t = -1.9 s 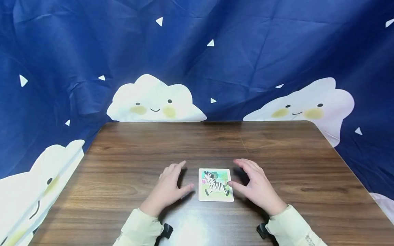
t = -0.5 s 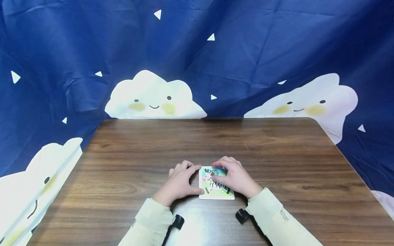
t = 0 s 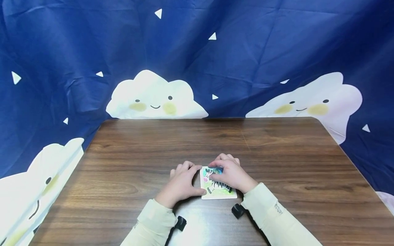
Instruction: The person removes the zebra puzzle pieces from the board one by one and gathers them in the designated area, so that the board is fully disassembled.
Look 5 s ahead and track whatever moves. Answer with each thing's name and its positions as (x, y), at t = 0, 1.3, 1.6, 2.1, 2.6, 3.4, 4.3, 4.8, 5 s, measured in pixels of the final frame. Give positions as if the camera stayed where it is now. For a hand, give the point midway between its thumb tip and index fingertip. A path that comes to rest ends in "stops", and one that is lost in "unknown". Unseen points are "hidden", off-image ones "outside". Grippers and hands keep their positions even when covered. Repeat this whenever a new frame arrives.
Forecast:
puzzle piece with zebra face: (208, 173) (208, 172) (208, 172) (209, 171) (212, 168) (229, 159) (243, 151) (249, 149) (252, 148)
right hand: (213, 172) (213, 172) (213, 172) (213, 171) (218, 167) (235, 157) (249, 150) (255, 148) (258, 148)

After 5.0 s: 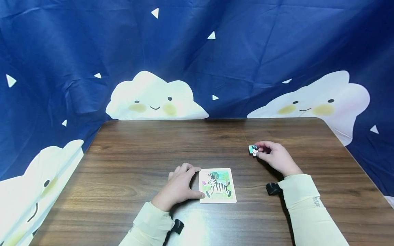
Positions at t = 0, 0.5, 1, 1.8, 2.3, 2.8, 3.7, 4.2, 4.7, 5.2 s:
puzzle piece with zebra face: (253, 150) (256, 148) (261, 145) stops
right hand: (260, 149) (263, 148) (267, 145) (268, 142) (269, 141) (270, 144) (244, 156) (226, 162) (214, 173) (215, 177)

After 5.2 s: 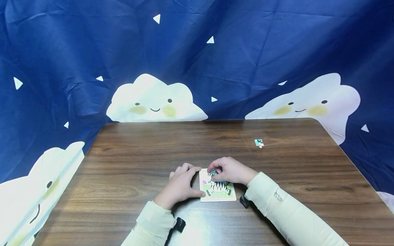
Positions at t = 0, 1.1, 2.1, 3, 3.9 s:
teal puzzle piece with zebra mane: (214, 173) (216, 173) (217, 173) (221, 167) (243, 154)
right hand: (215, 176) (215, 177) (220, 175) (226, 166) (249, 154)

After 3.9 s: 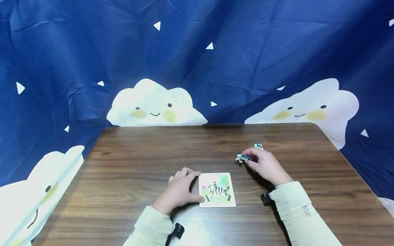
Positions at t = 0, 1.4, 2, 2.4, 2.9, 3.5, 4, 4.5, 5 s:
teal puzzle piece with zebra mane: (243, 159) (266, 153) (274, 153) (277, 149) (277, 146) stops
right hand: (249, 158) (271, 153) (279, 153) (282, 149) (283, 145) (284, 144) (292, 144) (293, 145) (271, 142)

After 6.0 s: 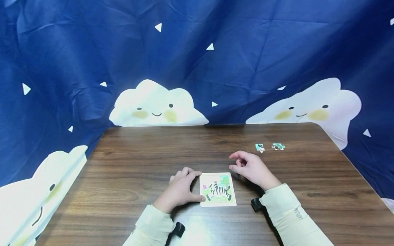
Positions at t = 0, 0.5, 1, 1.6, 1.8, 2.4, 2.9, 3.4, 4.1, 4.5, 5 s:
right hand: (234, 163) (228, 175) (226, 183) (227, 183) (227, 183) (227, 184) (228, 182) (230, 179) (231, 178) stops

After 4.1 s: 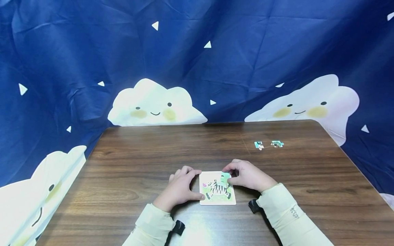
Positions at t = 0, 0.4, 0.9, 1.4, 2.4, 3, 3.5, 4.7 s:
green corner puzzle piece: (225, 178) (225, 177) (225, 175) (229, 170) (258, 158) (273, 154) (285, 149) (296, 143)
right hand: (230, 176) (230, 177) (230, 174) (236, 169) (264, 157) (278, 154) (290, 149) (301, 141)

